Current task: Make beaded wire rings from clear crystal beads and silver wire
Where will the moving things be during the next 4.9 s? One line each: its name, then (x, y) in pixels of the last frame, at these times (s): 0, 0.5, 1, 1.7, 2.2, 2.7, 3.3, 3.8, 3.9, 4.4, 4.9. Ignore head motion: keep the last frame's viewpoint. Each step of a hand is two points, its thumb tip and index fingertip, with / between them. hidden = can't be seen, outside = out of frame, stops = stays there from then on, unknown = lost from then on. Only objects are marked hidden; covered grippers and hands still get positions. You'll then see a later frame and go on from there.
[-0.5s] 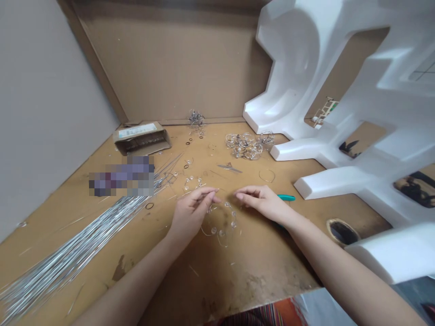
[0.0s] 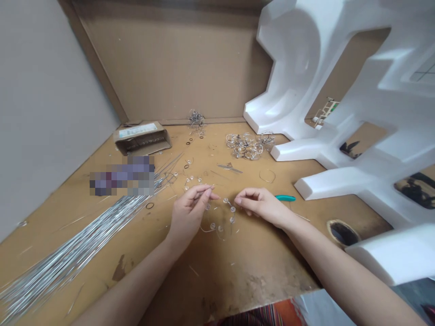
beaded silver wire ring: (219, 215) (219, 213) (225, 212) (227, 213) (226, 218) (225, 223) (225, 221) (224, 225) (222, 222) (221, 221) (213, 230)
teal-handled needle-nose pliers: (281, 198) (281, 198) (281, 198) (281, 198) (281, 198) (281, 198) (281, 198) (281, 198) (281, 198) (281, 198) (266, 209)
left hand: (211, 192)/(213, 189) (211, 191)/(213, 188) (220, 205)/(231, 201) (221, 202)/(229, 203) (221, 198)/(223, 203) (221, 200)/(222, 204) (219, 199)/(221, 207) (219, 198)/(222, 205) (217, 197)/(221, 203) (214, 193)/(220, 201) (213, 193)/(214, 201)
right hand: (234, 201)/(236, 208) (232, 204)/(224, 205) (235, 206)/(228, 202) (239, 209)/(230, 205) (237, 208)/(230, 212) (236, 213)/(232, 211) (235, 209)/(231, 209) (236, 211)/(228, 211) (235, 212)/(227, 211) (236, 207)/(231, 207) (277, 229)/(262, 200)

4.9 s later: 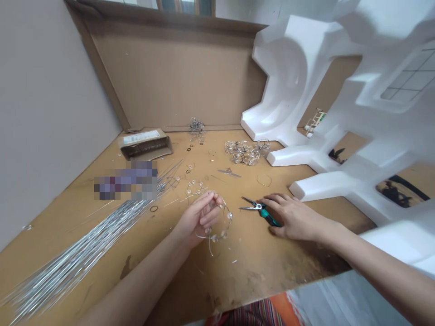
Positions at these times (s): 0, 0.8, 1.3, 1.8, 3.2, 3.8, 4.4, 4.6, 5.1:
beaded silver wire ring: (217, 227) (221, 226) (221, 226) (221, 226) (224, 225) (230, 208) (228, 217) stops
teal-handled needle-nose pliers: (264, 210) (269, 204) (275, 198) (265, 203) hidden (274, 202) (270, 209) (262, 209) (261, 209)
left hand: (217, 194)/(217, 201) (216, 195)/(217, 203) (217, 195)/(219, 203) (217, 196)/(218, 204) (217, 197)/(220, 205) (219, 195)/(223, 196) (219, 197)/(222, 203) (222, 199)/(226, 204) (222, 201)/(226, 205)
right hand: (274, 228)/(260, 202) (285, 213)/(271, 200) (287, 206)/(275, 200) (273, 209)/(271, 204) unknown

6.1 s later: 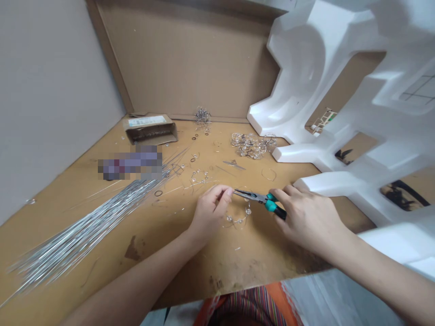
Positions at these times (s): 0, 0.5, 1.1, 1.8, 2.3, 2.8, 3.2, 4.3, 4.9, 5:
beaded silver wire ring: (236, 208) (238, 208) (242, 212) (243, 214) stops
left hand: (231, 190)/(233, 194) (230, 189)/(233, 197) (230, 191)/(231, 203) (233, 191)/(233, 203) (236, 194)/(236, 203) (238, 194)/(236, 201) (238, 194)/(239, 202) (238, 199)/(240, 205) stops
right hand: (277, 209)/(279, 203) (276, 206)/(275, 192) (273, 202)/(271, 190) (278, 205)/(277, 191) (281, 202)/(279, 191) (284, 210)/(282, 199) (284, 211)/(281, 200) (281, 206)/(279, 193) (282, 205)/(284, 200) (282, 205)/(286, 202)

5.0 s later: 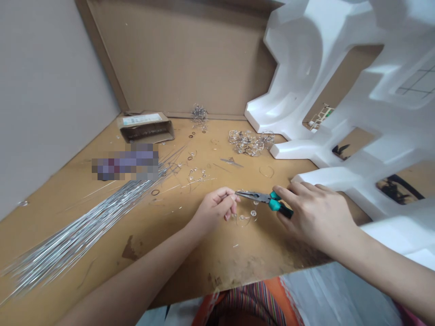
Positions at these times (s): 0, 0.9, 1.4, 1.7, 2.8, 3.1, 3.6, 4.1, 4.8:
beaded silver wire ring: (243, 209) (237, 203) (231, 198) (230, 197) (235, 196) (236, 194) (235, 187) (234, 190) (234, 194)
teal-handled needle-nose pliers: (271, 201) (263, 200) (261, 204) stops
left hand: (237, 196)/(238, 202) (229, 188)/(229, 195) (223, 184)/(225, 191) (223, 185)/(224, 189) (224, 185)/(226, 186) (225, 186)/(225, 185) (222, 182)/(220, 181) (226, 186)/(225, 186) (225, 185)/(229, 190)
right hand: (279, 203)/(283, 199) (263, 204)/(264, 195) (244, 175)/(231, 189) (237, 185)/(234, 188) (240, 182)/(237, 186) (242, 180)/(239, 184) (244, 178)/(242, 182) (241, 179)/(240, 180) (243, 179)/(241, 177)

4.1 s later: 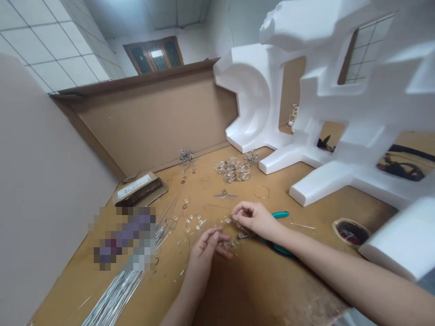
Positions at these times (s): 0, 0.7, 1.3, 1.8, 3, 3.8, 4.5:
beaded silver wire ring: (230, 233) (230, 238) (223, 241) (221, 246) (220, 234) (217, 250) (223, 254)
left hand: (220, 232)/(223, 229) (219, 232)/(227, 232) (212, 230)/(220, 230) (211, 229)/(214, 240) (210, 230)/(216, 235) (208, 229)/(216, 235) (214, 232)/(219, 237)
right hand: (233, 218)/(233, 218) (233, 219)/(233, 215) (232, 224)/(228, 209) (228, 234)/(224, 231) (230, 227)/(227, 218) (230, 228)/(230, 235) (230, 236)/(222, 235)

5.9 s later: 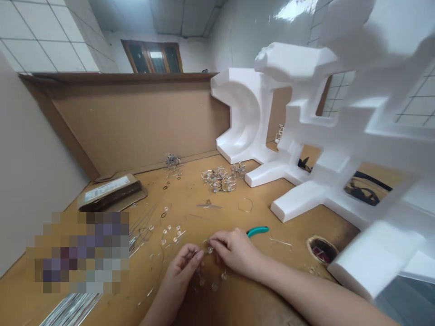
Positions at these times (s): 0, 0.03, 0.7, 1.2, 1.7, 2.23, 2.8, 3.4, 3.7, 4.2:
beaded silver wire ring: (212, 267) (212, 267) (209, 258) stops
short straight silver wire piece: (198, 216) (198, 216) (198, 216) (198, 216) (198, 216) (203, 214) (208, 211) (208, 224) (207, 222) (200, 216)
left hand: (206, 252)/(201, 259) (206, 252)/(201, 259) (195, 244)/(195, 256) (174, 196)/(178, 197) unknown
right hand: (212, 242)/(208, 250) (212, 242)/(208, 250) (212, 238)/(209, 238) (154, 263)/(151, 249) (135, 284)/(138, 285) (204, 233)/(203, 240) (220, 208)/(220, 214) (209, 227)/(210, 236) (219, 228)/(218, 234) (202, 220)/(204, 223)

